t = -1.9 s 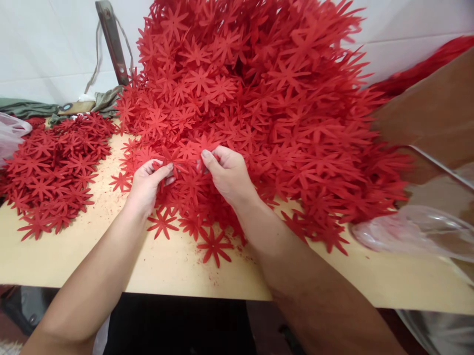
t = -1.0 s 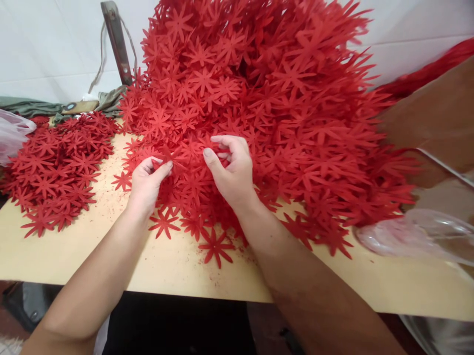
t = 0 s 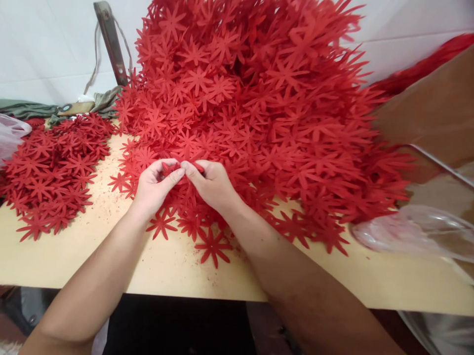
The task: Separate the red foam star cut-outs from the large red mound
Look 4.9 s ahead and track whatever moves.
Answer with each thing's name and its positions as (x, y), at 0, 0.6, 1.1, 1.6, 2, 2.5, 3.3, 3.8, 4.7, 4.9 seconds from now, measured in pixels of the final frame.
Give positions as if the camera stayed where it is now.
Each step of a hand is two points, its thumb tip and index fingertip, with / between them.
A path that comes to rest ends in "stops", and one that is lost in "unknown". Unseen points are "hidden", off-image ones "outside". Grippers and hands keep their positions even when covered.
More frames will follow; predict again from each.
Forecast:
red foam star cut-out stack: (184, 166) (169, 165) (181, 164) (178, 165) (180, 163) (172, 160) (181, 158) (183, 165) (183, 171) (186, 167)
left hand: (187, 169)/(179, 165) (158, 156)/(151, 161) (183, 165)/(179, 161) (151, 152)/(145, 165) (172, 160)/(168, 153) (174, 162)/(164, 163) (182, 166)/(173, 166) (190, 172)/(182, 165) (187, 179)/(188, 175) (184, 175)/(186, 168)
right hand: (183, 159)/(201, 178) (177, 168)/(186, 171) (180, 161)/(204, 178) (183, 165)/(190, 167) (190, 151)/(205, 172) (174, 171)/(187, 177) (195, 159)/(197, 160) (194, 174)/(180, 161) (181, 170)/(184, 172) (189, 162)/(194, 168)

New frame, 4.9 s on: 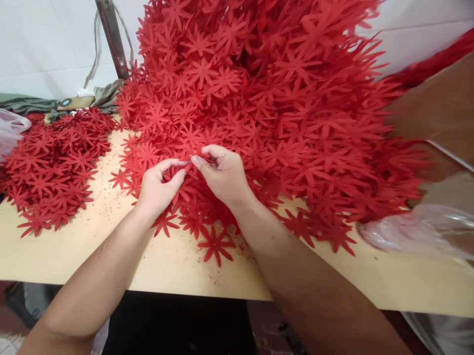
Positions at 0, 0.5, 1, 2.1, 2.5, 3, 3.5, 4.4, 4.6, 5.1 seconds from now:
red foam star cut-out stack: (189, 164) (179, 172) (180, 161) (181, 165) (183, 163) (185, 164) (178, 156) (188, 162) (191, 160) (200, 150)
left hand: (186, 171)/(188, 164) (178, 158)/(177, 156) (186, 166)/(181, 151) (181, 161)/(172, 163) (158, 146)/(152, 150) (191, 165)/(184, 167) (175, 154)/(166, 164) (190, 166)/(180, 176) (193, 168)/(183, 177) (188, 165)/(177, 158)
right hand: (192, 158)/(196, 164) (207, 145)/(218, 162) (177, 165)/(181, 161) (179, 163)/(185, 176) (185, 156)/(193, 165) (184, 159)/(201, 177) (199, 149)/(202, 144) (193, 161)/(194, 158) (199, 160)/(197, 150) (207, 148)/(215, 140)

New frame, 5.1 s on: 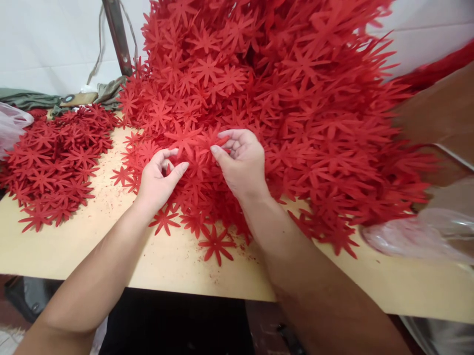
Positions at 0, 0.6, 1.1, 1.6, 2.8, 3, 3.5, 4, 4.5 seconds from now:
red foam star cut-out stack: (164, 219) (164, 219) (164, 219) (164, 219) (169, 247) (163, 225) (197, 162) (189, 164) (193, 163)
red foam star cut-out stack: (204, 148) (187, 160) (176, 154) (194, 156) hidden hidden hidden hidden hidden
left hand: (191, 163)/(180, 156) (186, 160)/(185, 166) (172, 148)/(165, 164) (168, 143)/(182, 162) (159, 145)/(162, 155) (156, 143)/(158, 153) (194, 169)/(186, 164) (182, 165)/(180, 166) (191, 164)/(188, 159)
right hand: (211, 147)/(219, 138) (188, 157)/(203, 155) (203, 150)/(210, 137) (193, 152)/(201, 166) (162, 260)/(159, 243) (154, 231)/(155, 230) (198, 153)/(195, 154) (184, 165)/(189, 162) (194, 153)/(206, 172)

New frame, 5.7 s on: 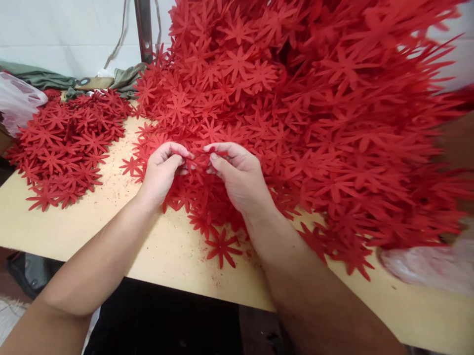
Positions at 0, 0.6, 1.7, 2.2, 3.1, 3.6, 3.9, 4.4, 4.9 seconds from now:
red foam star cut-out stack: (200, 158) (205, 155) (196, 153) (199, 162) (212, 150) (197, 147) (199, 148) (201, 154) (207, 153)
left hand: (184, 161)/(185, 157) (209, 158)/(199, 160) (194, 154)/(188, 147) (196, 159)/(187, 168) (205, 154)/(205, 153) (185, 141)/(184, 149) (188, 142)/(182, 149) (202, 153)/(195, 153) (210, 158)/(204, 156)
right hand: (206, 155)/(208, 151) (205, 152)/(214, 173) (226, 147)/(248, 123) (189, 166)/(191, 160) (222, 145)/(228, 169) (202, 156)/(210, 166) (220, 149)/(225, 139) (197, 161)/(204, 166) (204, 153)/(214, 173)

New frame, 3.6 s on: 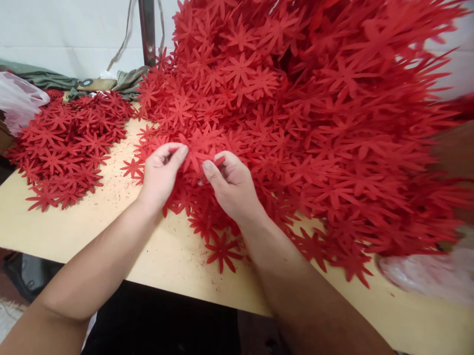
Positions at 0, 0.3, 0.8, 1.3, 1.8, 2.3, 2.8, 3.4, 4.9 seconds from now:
red foam star cut-out stack: (199, 151) (201, 152) (203, 158) (210, 157) (203, 157) (209, 159) (208, 164) (249, 144) hidden
left hand: (188, 145)/(186, 153) (190, 146)/(184, 152) (204, 157)/(197, 157) (213, 162)/(206, 160) (202, 157)/(200, 155) (202, 159)/(202, 155) (210, 168)/(209, 161) (178, 154)/(179, 142) (145, 135)/(158, 135)
right hand: (205, 160)/(212, 170) (222, 153)/(228, 143) (199, 165)/(206, 169) (206, 157)/(216, 177) (205, 162)/(208, 154) (211, 162)/(213, 177) (204, 166)/(207, 177) (241, 147)/(254, 146) (224, 159)/(219, 157)

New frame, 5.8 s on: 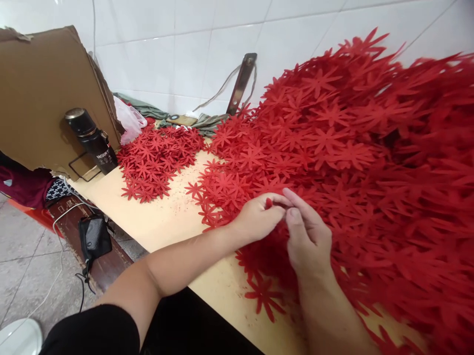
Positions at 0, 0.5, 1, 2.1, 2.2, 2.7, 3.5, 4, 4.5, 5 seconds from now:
red foam star cut-out stack: (273, 204) (272, 202) (279, 201) (275, 205) (276, 203) (285, 196) (277, 191) (280, 195) (280, 195) (272, 194)
left hand: (283, 210)/(290, 207) (266, 187)/(284, 195) (276, 178)/(287, 194) (278, 184)/(281, 199) (280, 184)/(283, 201) (274, 184)/(285, 188) (275, 185)/(281, 182) (279, 187)/(284, 186) (286, 192)/(288, 190) (271, 186)/(272, 185)
right hand: (288, 208)/(281, 191) (259, 210)/(274, 189) (313, 214)/(311, 207) outside outside (271, 192)/(273, 200) (269, 186)/(267, 193) (299, 189)/(279, 196) (289, 190)/(282, 204) (276, 192)/(273, 197)

